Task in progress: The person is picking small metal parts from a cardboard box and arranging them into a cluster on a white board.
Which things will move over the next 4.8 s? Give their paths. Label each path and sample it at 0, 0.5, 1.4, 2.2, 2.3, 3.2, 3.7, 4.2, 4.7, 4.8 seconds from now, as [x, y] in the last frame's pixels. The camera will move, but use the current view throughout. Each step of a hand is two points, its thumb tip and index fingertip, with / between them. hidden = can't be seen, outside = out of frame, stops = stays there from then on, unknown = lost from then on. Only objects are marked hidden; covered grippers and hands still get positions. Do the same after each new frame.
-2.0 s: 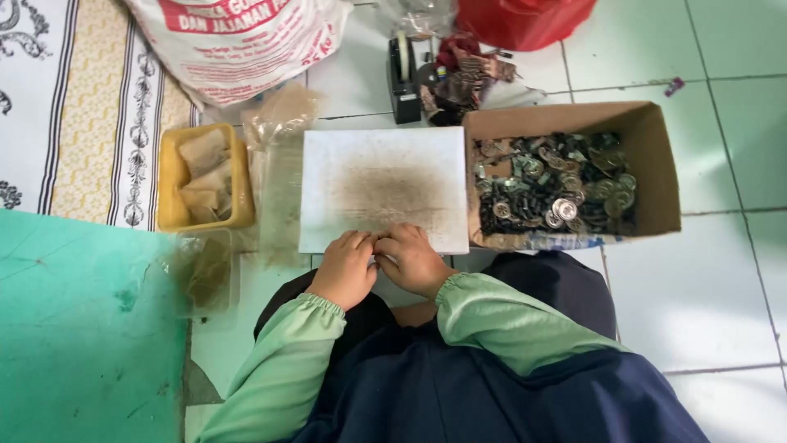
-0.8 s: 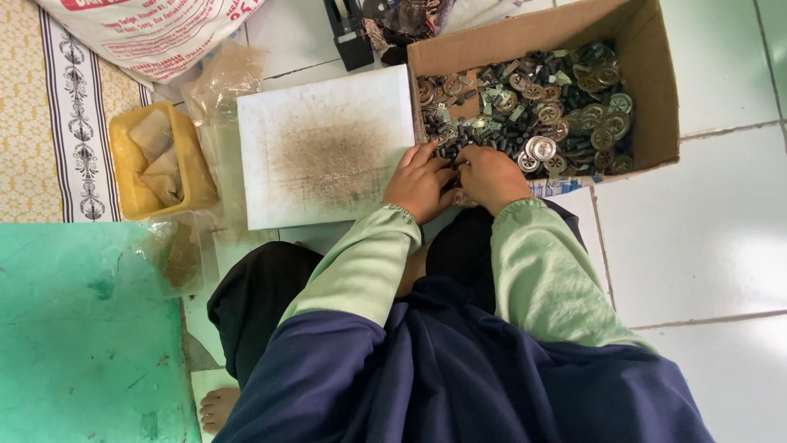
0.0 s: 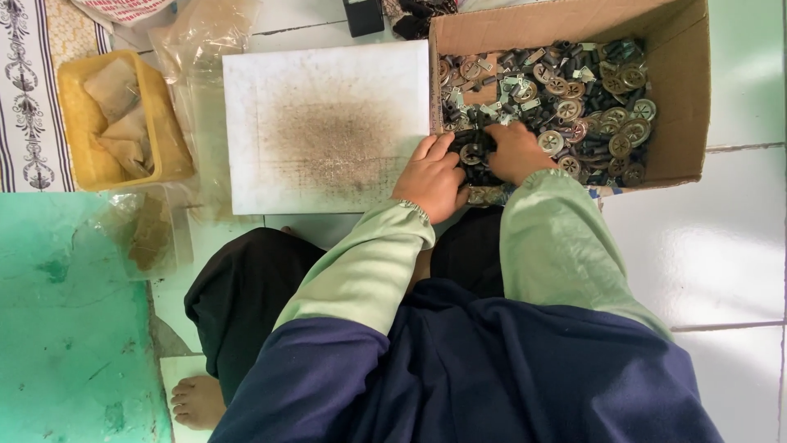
small silver metal tab: hidden hidden hidden hidden hidden hidden hidden hidden [477, 104] [463, 114]
left hand: [470, 189]/[453, 181] [468, 188]/[452, 181] [467, 190]/[452, 181] [466, 188]/[452, 179] [466, 187]/[452, 180] [464, 186]/[453, 181] [464, 189]/[451, 179] [465, 188]/[451, 176] [467, 185]/[462, 168] [464, 169]/[469, 147]
right hand: [493, 152]/[487, 131] [517, 116]/[508, 103] [450, 166]/[453, 135] [458, 151]/[464, 132] [475, 143]/[480, 126] [508, 102]/[498, 91] [492, 120]/[496, 111] [479, 92]/[474, 94] [486, 113]/[482, 109] [477, 114]/[476, 109]

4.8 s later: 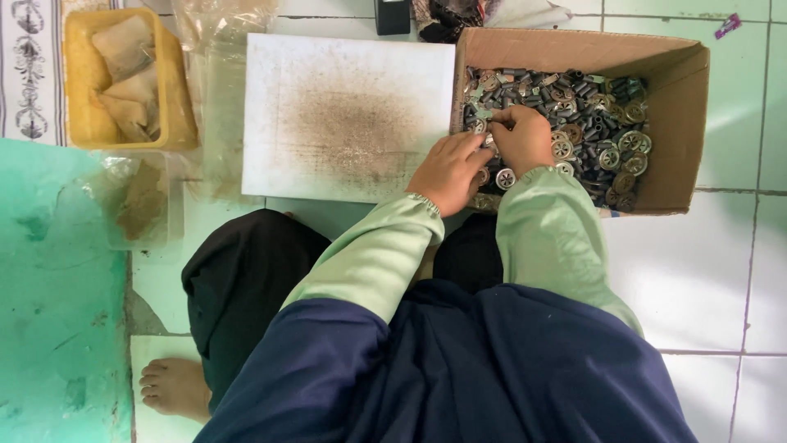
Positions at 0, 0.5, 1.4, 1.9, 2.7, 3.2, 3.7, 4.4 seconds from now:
small silver metal tab: [484, 122] [385, 156] [371, 132] stops
small silver metal tab: hidden [391, 155] [385, 143] [381, 137] stops
left hand: [482, 173]/[489, 152] [383, 159]/[384, 153] [460, 141]/[465, 134] [465, 170]/[458, 184] [456, 168]/[455, 180] [451, 169]/[449, 183] [468, 128]/[465, 134] [462, 115]/[456, 121]
right hand: [498, 123]/[496, 119] [393, 162]/[388, 154] [501, 104]/[497, 86] [469, 134]/[456, 121] [477, 123]/[473, 105] [482, 120]/[480, 103] [487, 121]/[490, 121] [500, 115]/[499, 117]

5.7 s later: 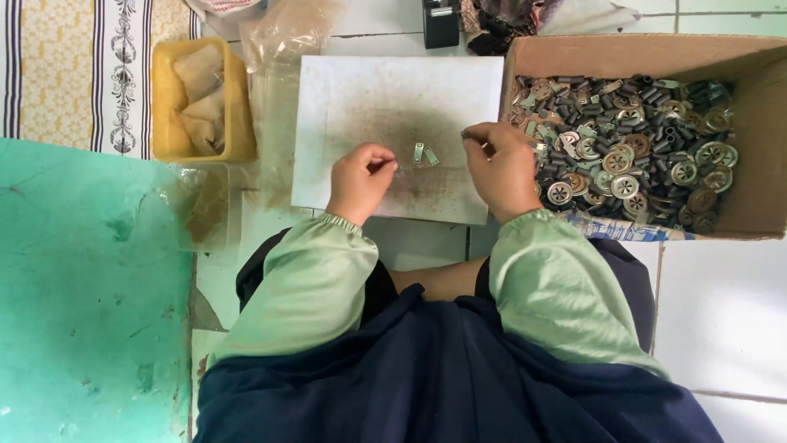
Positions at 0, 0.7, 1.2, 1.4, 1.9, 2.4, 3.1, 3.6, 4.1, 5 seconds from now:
small silver metal tab: [395, 165] [422, 159] [413, 155] stops
small silver metal tab: [465, 134] [440, 141] [424, 146] stops
small silver metal tab: hidden hidden hidden hidden hidden [556, 116] [431, 150] [411, 146] stops
small silver metal tab: hidden hidden hidden hidden hidden [598, 103] [461, 138] [431, 149] [443, 148] hidden
left hand: [394, 167]/[392, 158] [439, 152]/[437, 140] [531, 119]/[532, 130] [523, 120]/[527, 129] [520, 125]/[532, 125] [551, 126]/[560, 110] [429, 162]/[427, 160] [413, 167]/[404, 142] [534, 135]/[539, 131] [516, 112]/[519, 116]
right hand: [471, 142]/[467, 132] [498, 117]/[495, 109] [560, 135]/[556, 130] [551, 124]/[546, 128] [566, 136]/[556, 130] [592, 111]/[609, 98] [465, 142]/[466, 128] [441, 151]/[434, 142] [568, 112]/[561, 102] [533, 123]/[534, 124]

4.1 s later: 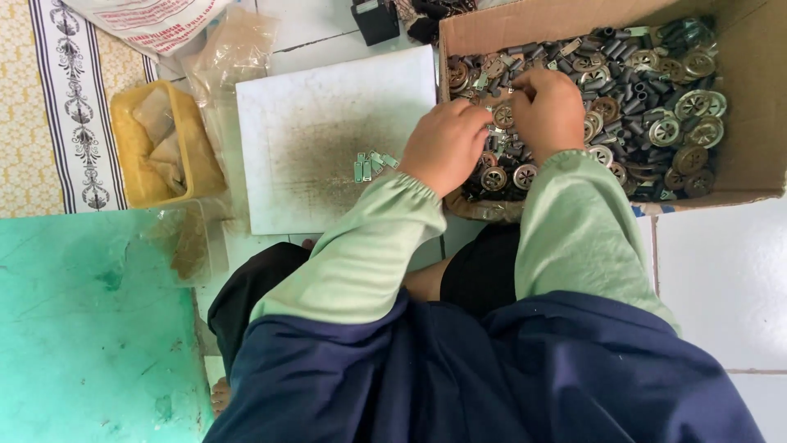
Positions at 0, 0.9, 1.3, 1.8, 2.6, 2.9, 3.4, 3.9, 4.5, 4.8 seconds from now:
left hand: [483, 131]/[488, 126] [472, 103]/[475, 107] [467, 105]/[474, 112] [474, 101]/[482, 107] [474, 97]/[484, 104] [474, 97]/[484, 105] [474, 96]/[483, 106] [481, 94]/[508, 61] [481, 97]/[496, 86] [474, 92]/[487, 94]
right hand: [523, 95]/[516, 85] [498, 108]/[501, 108] [497, 112]/[499, 111] [497, 104]/[503, 101] [497, 107]/[498, 105] [497, 106]/[497, 106] [500, 106]/[502, 106] [511, 94]/[511, 69] [514, 87]/[513, 39] [515, 78]/[515, 49]

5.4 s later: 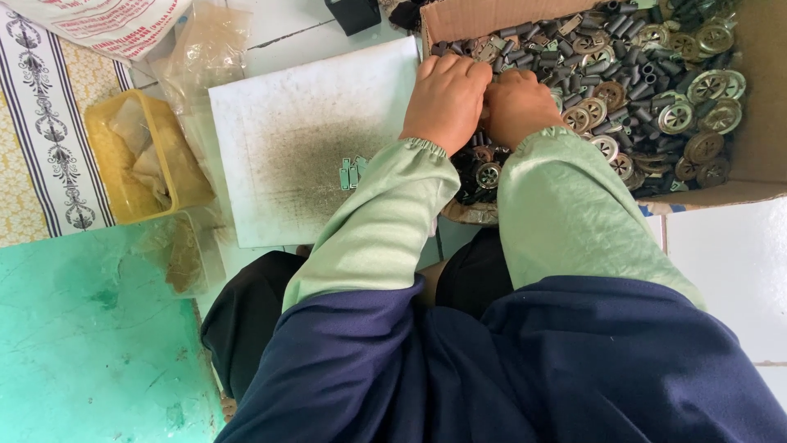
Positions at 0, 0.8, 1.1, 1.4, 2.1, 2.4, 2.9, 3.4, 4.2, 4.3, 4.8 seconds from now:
small silver metal tab: hidden hidden hidden hidden [335, 169] [330, 188] [360, 185] [355, 192] stops
small silver metal tab: hidden hidden hidden hidden [413, 122] [398, 161] [387, 167] [374, 172] stops
left hand: [468, 85]/[475, 95] [468, 87]/[476, 96] [464, 89]/[474, 97] [478, 85]/[482, 87] [325, 188]/[321, 184] [316, 197]/[312, 193] [350, 195]/[344, 186] [467, 184]/[467, 185] [469, 150]/[471, 159] stops
right hand: [489, 113]/[489, 103] [520, 126]/[505, 119] [512, 130]/[499, 128] [504, 114]/[495, 110] [407, 137]/[409, 126] [401, 163]/[397, 158] [379, 180]/[377, 164] [512, 68]/[518, 62] [471, 69]/[478, 60] [486, 67]/[475, 53] [483, 68]/[486, 58]

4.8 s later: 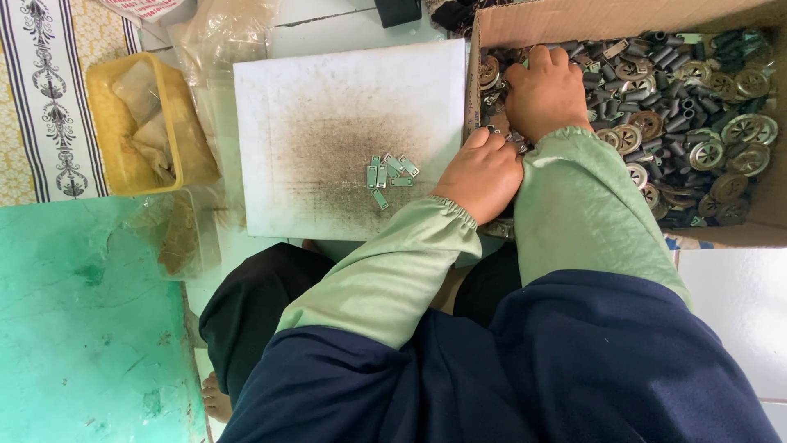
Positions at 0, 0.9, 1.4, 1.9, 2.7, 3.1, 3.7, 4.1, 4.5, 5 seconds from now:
left hand: [495, 168]/[501, 180] [496, 165]/[502, 179] [499, 165]/[501, 178] [495, 167]/[501, 179] [498, 163]/[504, 176] [499, 164]/[504, 176] [514, 158]/[515, 153] [523, 155]/[518, 142] [521, 152]/[511, 150] [517, 149]/[510, 158]
right hand: [516, 91]/[520, 81] [513, 86]/[521, 78] [514, 85]/[522, 78] [512, 85]/[523, 73] [515, 77]/[522, 75] [521, 70]/[524, 72] [536, 129]/[532, 129] [534, 146]/[525, 145] [521, 144]/[517, 136] [546, 123]/[538, 118]

